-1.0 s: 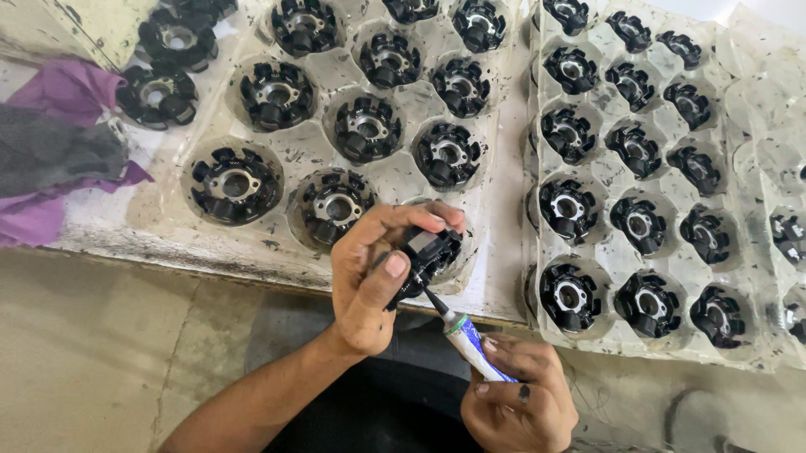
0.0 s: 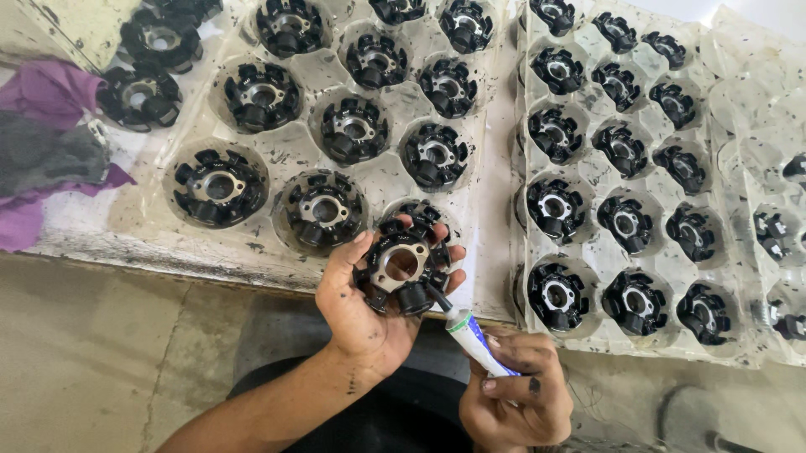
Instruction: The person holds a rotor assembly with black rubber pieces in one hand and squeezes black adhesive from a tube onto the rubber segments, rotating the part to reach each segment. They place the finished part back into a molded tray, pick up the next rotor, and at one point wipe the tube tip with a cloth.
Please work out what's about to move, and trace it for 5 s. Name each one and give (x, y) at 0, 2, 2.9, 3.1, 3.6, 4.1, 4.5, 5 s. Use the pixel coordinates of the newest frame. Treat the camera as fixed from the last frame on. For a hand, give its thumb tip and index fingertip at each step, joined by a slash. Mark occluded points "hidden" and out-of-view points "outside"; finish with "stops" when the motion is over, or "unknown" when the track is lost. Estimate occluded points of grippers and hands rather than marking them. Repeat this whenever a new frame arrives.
white and blue adhesive tube: (471, 340) (448, 279) (477, 325) (484, 334) (477, 342) (472, 343) (475, 345) (480, 339)
black rotor with metal hub: (402, 264) outside stops
black rotor with metal hub: hidden outside (392, 201) (423, 232) (436, 242) (438, 248) (440, 253) (425, 243)
left hand: (361, 235)/(406, 223) outside (338, 172)/(390, 138) (394, 222)/(431, 193) (424, 244)/(453, 222) (426, 247)/(455, 229) (429, 239)/(457, 227) (398, 224)/(433, 197)
right hand: (476, 343)/(501, 383) (440, 284)/(458, 302) (465, 328)/(518, 359) (473, 338)/(523, 369) (475, 348)/(505, 385) (470, 354)/(498, 387) (477, 365)/(502, 390) (480, 353)/(505, 378)

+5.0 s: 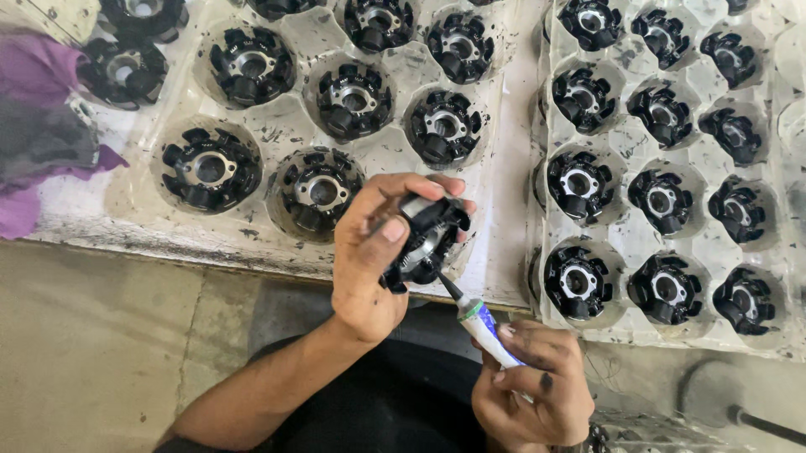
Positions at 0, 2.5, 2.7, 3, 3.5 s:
white and blue adhesive tube: (486, 333) (440, 301) (452, 280) (453, 268) (602, 292)
black rotor with metal hub: (423, 243) hidden hidden outside outside
right hand: (486, 346)/(510, 376) (434, 305)/(456, 300) (446, 284)/(460, 291) (452, 272)/(465, 296) (594, 311)/(624, 331)

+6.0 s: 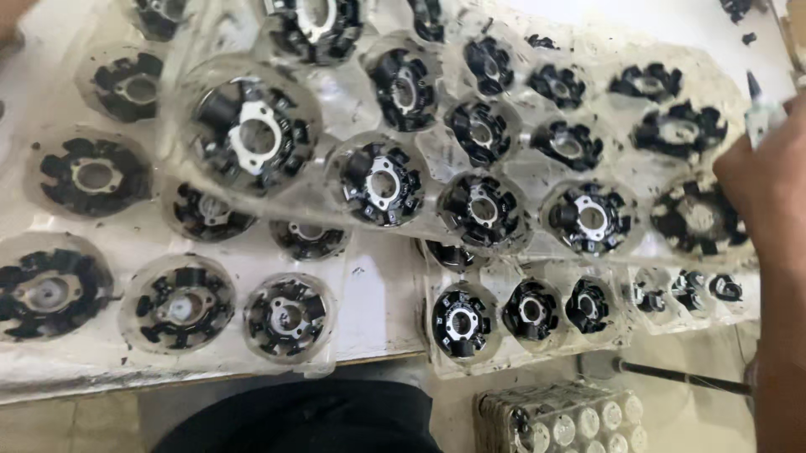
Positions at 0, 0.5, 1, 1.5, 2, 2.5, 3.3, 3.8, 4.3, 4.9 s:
white and blue adhesive tube: (762, 120) (681, 398) (637, 393) (572, 393) (574, 374) (573, 360) (33, 289) outside outside (50, 313)
black rotor with metal hub: (680, 130) (624, 327) (612, 310) (567, 314) (559, 308) (543, 311) stops
black rotor with metal hub: (699, 216) (560, 388) (546, 359) (488, 331) (482, 312) (461, 313) stops
clear molded tray of rotors: (479, 132) (530, 187) (535, 169) (528, 156) (528, 153) (481, 140) stops
dark grey wiping cloth: outside outside outside outside outside outside outside (43, 205) (62, 220) (105, 244)
right hand: (747, 144)/(769, 124) (643, 376)/(659, 384) (597, 384)/(609, 379) (547, 387)/(548, 370) (553, 350)/(559, 355) (530, 350)/(551, 338) (19, 315)/outside outside outside (111, 308)/(70, 267)

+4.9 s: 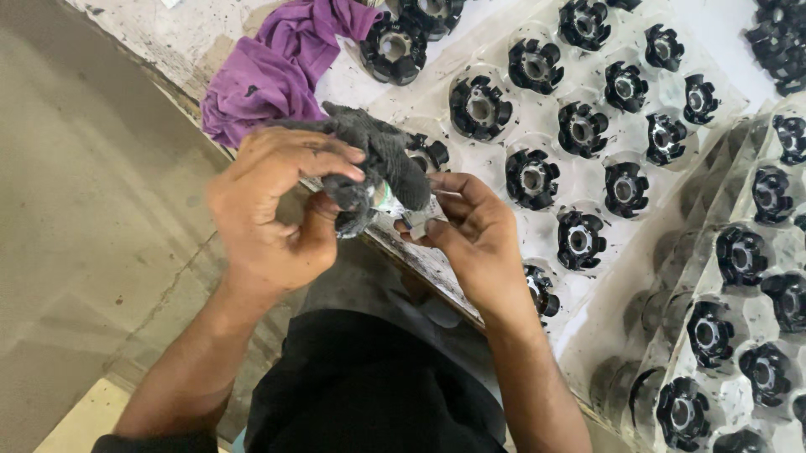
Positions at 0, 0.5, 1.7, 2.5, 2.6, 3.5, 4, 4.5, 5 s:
white and blue adhesive tube: (397, 204) (403, 223) (410, 234) (405, 247) (412, 250) (412, 261) (417, 259) (419, 265) (423, 264)
dark grey wiping cloth: (365, 161) (386, 178) (423, 203) (390, 219) (392, 227) (400, 236) (400, 235) (400, 231) (407, 234)
left hand: (327, 188)/(342, 164) (339, 206)/(362, 188) (358, 223)/(393, 206) (369, 193)/(383, 180) (370, 198)/(385, 185) (375, 215)/(391, 200) (381, 216)/(393, 200) (381, 207)/(394, 191) (386, 210)/(400, 195)
right hand: (431, 226)/(427, 184) (444, 229)/(430, 220) (421, 244)/(414, 213) (412, 279)/(401, 287) (416, 275)/(404, 285) (398, 298)/(396, 275) (403, 280)/(396, 286) (418, 279)/(398, 282) (422, 304)/(414, 304)

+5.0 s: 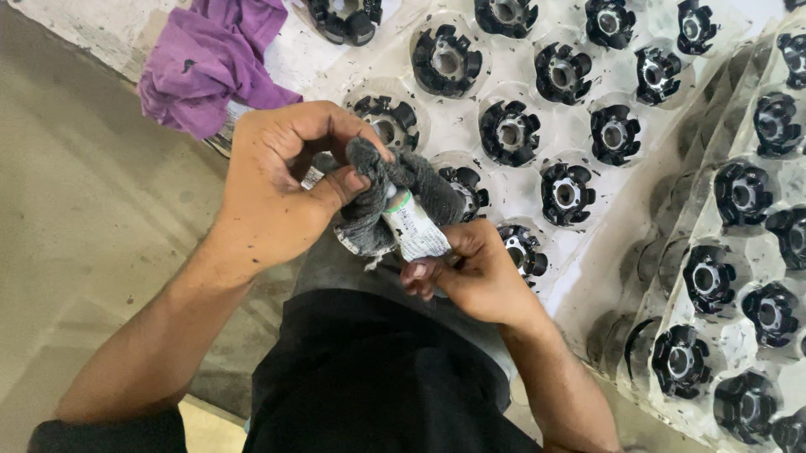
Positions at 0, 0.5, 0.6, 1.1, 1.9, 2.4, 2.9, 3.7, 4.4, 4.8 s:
white and blue adhesive tube: (414, 228) (408, 226) (413, 225) (418, 223) (424, 223) (422, 238) (438, 233) (439, 226) (457, 235) (467, 242)
dark grey wiping cloth: (380, 191) (380, 185) (382, 185) (387, 177) (396, 186) (400, 196) (410, 169) (418, 163) (429, 173) (447, 201)
left hand: (364, 172)/(375, 154) (360, 163)/(370, 143) (362, 166)/(372, 147) (367, 158)/(380, 137) (377, 165)/(393, 146) (381, 177)/(393, 156) (399, 140)/(414, 125) (416, 133)/(428, 124) (421, 138)/(432, 128) (437, 172)/(446, 156)
right hand: (417, 268)/(408, 269) (425, 246)/(399, 253) (428, 262)/(414, 250) (432, 258)/(433, 269) (426, 254)/(423, 270) (429, 296)/(405, 265) (450, 318)/(473, 257) (447, 302)/(448, 299) (459, 311)/(466, 303) (472, 277)/(483, 294)

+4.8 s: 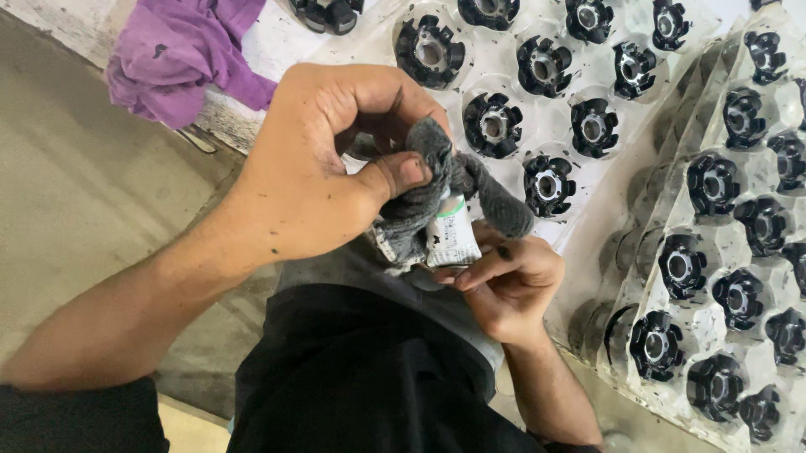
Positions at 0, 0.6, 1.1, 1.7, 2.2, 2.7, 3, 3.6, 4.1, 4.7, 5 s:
white and blue adhesive tube: (451, 233) (445, 239) (471, 253) (469, 255) (438, 247) (531, 234) (527, 265) (516, 275) (536, 286) (528, 326) (524, 323)
black rotor with metal hub: (371, 112) (371, 112) (371, 112) (371, 112) (371, 112) (371, 112) (377, 132) (393, 133) (579, 187) (625, 237) (595, 227)
dark grey wiping cloth: (431, 189) (425, 177) (445, 205) (463, 216) (417, 153) outside outside stops
left hand: (420, 162)/(429, 145) (414, 153)/(422, 143) (425, 183)/(435, 166) (406, 224)/(417, 204) (390, 230)/(393, 231) (149, 4)/outside (361, 155)/(342, 135) (356, 164)/(341, 124) (410, 198)/(443, 108) (481, 226)/(525, 207) (493, 223)/(527, 208)
right hand: (456, 267)/(467, 283) (453, 299)/(453, 294) (495, 321)/(504, 248) (461, 263)/(492, 240) (461, 248)/(450, 232) (552, 248)/(534, 229) (550, 282)/(535, 254) (534, 295)/(526, 267) (547, 312)/(552, 282) (511, 336)/(557, 333) (529, 327)/(552, 330)

